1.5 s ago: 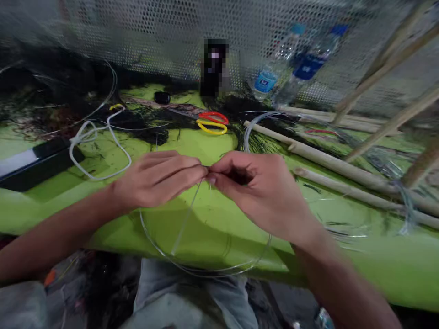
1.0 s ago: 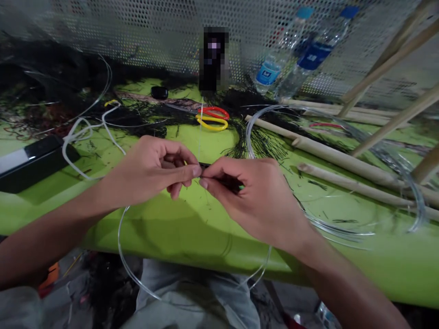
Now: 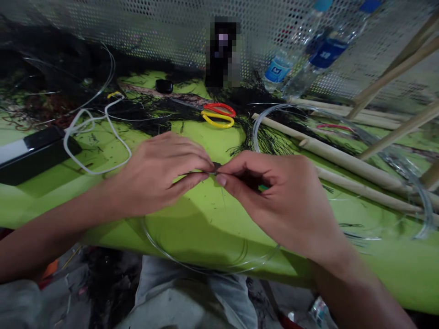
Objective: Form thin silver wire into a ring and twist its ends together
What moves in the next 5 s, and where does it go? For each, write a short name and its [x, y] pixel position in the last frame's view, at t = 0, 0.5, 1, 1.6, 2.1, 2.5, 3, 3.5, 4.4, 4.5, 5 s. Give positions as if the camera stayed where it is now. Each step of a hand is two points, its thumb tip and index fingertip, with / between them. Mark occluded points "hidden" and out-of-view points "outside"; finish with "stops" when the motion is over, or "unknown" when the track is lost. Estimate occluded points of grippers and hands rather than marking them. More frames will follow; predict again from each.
thin silver wire ring: [214, 222] [215, 224] [214, 224] [216, 222] [209, 218] [206, 217] [203, 220] [205, 217] [205, 219] [204, 219] [201, 221]
slim black and green tool: [247, 181] [247, 176] [243, 176] [247, 175] [242, 173] [219, 166] [217, 166] [238, 172] stops
left hand: [207, 173]/[211, 173] [205, 173]/[214, 170] [216, 168]/[206, 177] [204, 170]/[211, 172] [195, 165]/[207, 163] [205, 166]/[196, 167] [205, 166]/[191, 176] [197, 163]/[205, 154] [207, 164]/[209, 167] [206, 165]/[205, 169] [200, 168]/[204, 171]
right hand: [220, 176]/[216, 184] [222, 173]/[218, 182] [219, 175]/[214, 185] [222, 170]/[220, 181] [221, 167]/[215, 175] [226, 167]/[233, 184] [220, 167]/[224, 185] [219, 167]/[219, 177] [217, 166]/[214, 176] [215, 165]/[212, 175] [213, 165]/[217, 182]

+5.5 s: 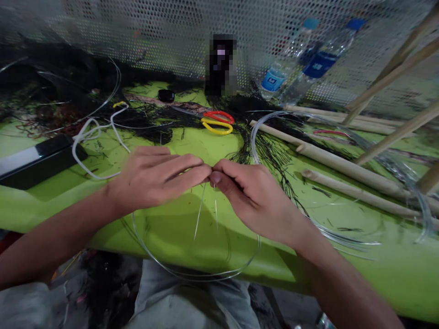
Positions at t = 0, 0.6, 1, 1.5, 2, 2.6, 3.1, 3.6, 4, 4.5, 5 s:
thin silver wire ring: [197, 225] [203, 225] [204, 227] [204, 221] [202, 221] [203, 227] [200, 226] [209, 224] [204, 223] [201, 224] [199, 227]
slim black and green tool: [235, 184] [235, 187] [237, 183] [241, 184] [238, 183] [238, 183] [232, 188] [244, 182] [240, 182] [234, 177] [231, 181]
left hand: [198, 176]/[208, 173] [206, 175]/[205, 181] [204, 167]/[195, 152] [202, 172]/[215, 171] [208, 173]/[210, 173] [202, 180]/[210, 174] [213, 177]/[203, 183] unknown
right hand: [211, 175]/[221, 192] [213, 177]/[225, 198] [215, 175]/[230, 197] [217, 173]/[237, 197] [214, 172]/[226, 193] [211, 172]/[230, 194] [207, 180]/[220, 200] [216, 172]/[230, 197] [211, 173]/[225, 195] [205, 170]/[219, 191] [205, 174]/[221, 194]

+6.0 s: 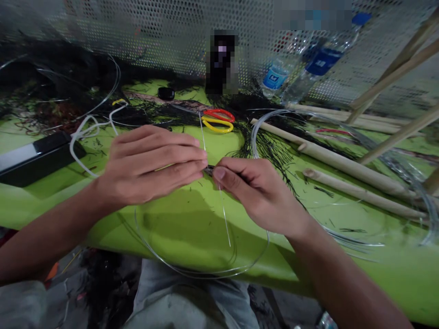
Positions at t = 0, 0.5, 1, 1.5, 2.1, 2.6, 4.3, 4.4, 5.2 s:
left hand: [196, 171]/[200, 175] [203, 172]/[208, 173] [204, 176]/[210, 173] [209, 177]/[197, 183] [189, 176]/[196, 177] [197, 176]/[210, 174] unknown
right hand: [212, 170]/[222, 194] [208, 170]/[221, 193] [208, 169]/[223, 193] [205, 177]/[220, 197] [211, 173]/[228, 196] [207, 174]/[226, 194] [211, 172]/[228, 195] stops

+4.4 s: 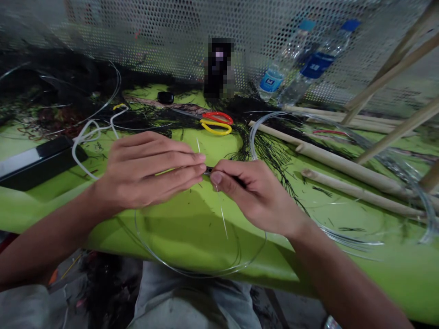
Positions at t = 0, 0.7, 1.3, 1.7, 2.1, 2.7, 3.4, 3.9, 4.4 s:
left hand: [196, 176]/[201, 175] [197, 174]/[212, 170] [205, 177]/[201, 182] [200, 178]/[199, 168] [196, 172]/[212, 166] [200, 172]/[207, 169] [205, 169]/[199, 158] [189, 166]/[202, 173] [200, 171]/[223, 167]
right hand: [207, 174]/[223, 194] [208, 171]/[226, 193] [203, 177]/[223, 198] [211, 171]/[224, 194] [213, 169]/[227, 193] [207, 172]/[223, 194] [209, 170]/[222, 193] [212, 168]/[226, 194] [212, 166]/[227, 190]

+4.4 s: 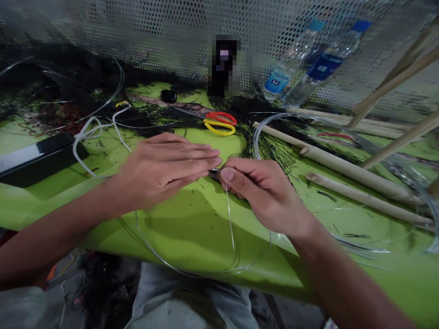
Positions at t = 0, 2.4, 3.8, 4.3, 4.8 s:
thin silver wire ring: [204, 225] [202, 225] [195, 229] [204, 225] [202, 223]
slim black and green tool: [244, 178] [239, 180] [236, 186] [240, 180] [240, 179]
left hand: [204, 172]/[229, 169] [202, 171]/[208, 168] [209, 178]/[204, 180] [189, 173]/[201, 176] [190, 170]/[204, 169]
right hand: [218, 168]/[232, 193] [215, 171]/[227, 195] [205, 178]/[222, 199] [215, 171]/[229, 196] [212, 169]/[229, 193]

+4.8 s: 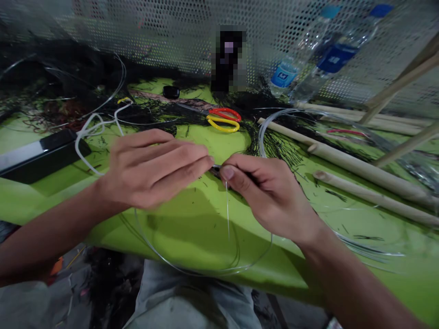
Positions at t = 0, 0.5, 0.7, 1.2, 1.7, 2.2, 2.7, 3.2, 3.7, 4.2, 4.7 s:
thin silver wire ring: [204, 223] [203, 223] [206, 226] [201, 225] [209, 228] [203, 225] [198, 226] [194, 239] [194, 239] [197, 235] [204, 235]
slim black and green tool: [246, 177] [246, 180] [247, 185] [248, 185] [251, 184] [243, 177] [236, 174] [235, 179] [234, 185] [220, 175] [223, 178]
left hand: [193, 168]/[207, 167] [205, 170]/[214, 165] [203, 176]/[214, 170] [195, 175]/[215, 170] [195, 176]/[212, 165] [192, 173]/[208, 162] [191, 166]/[201, 161] [192, 173]/[209, 166] [189, 181]/[208, 172] [196, 178]/[207, 165] [210, 180]/[204, 190]
right hand: [215, 167]/[233, 192] [216, 169]/[234, 194] [219, 180]/[226, 197] [220, 183]/[224, 195] [225, 175]/[232, 191] [213, 179]/[206, 165] [213, 170]/[204, 163] [208, 171]/[225, 183] [216, 184]/[229, 204] [213, 180]/[206, 186] [217, 184]/[206, 166]

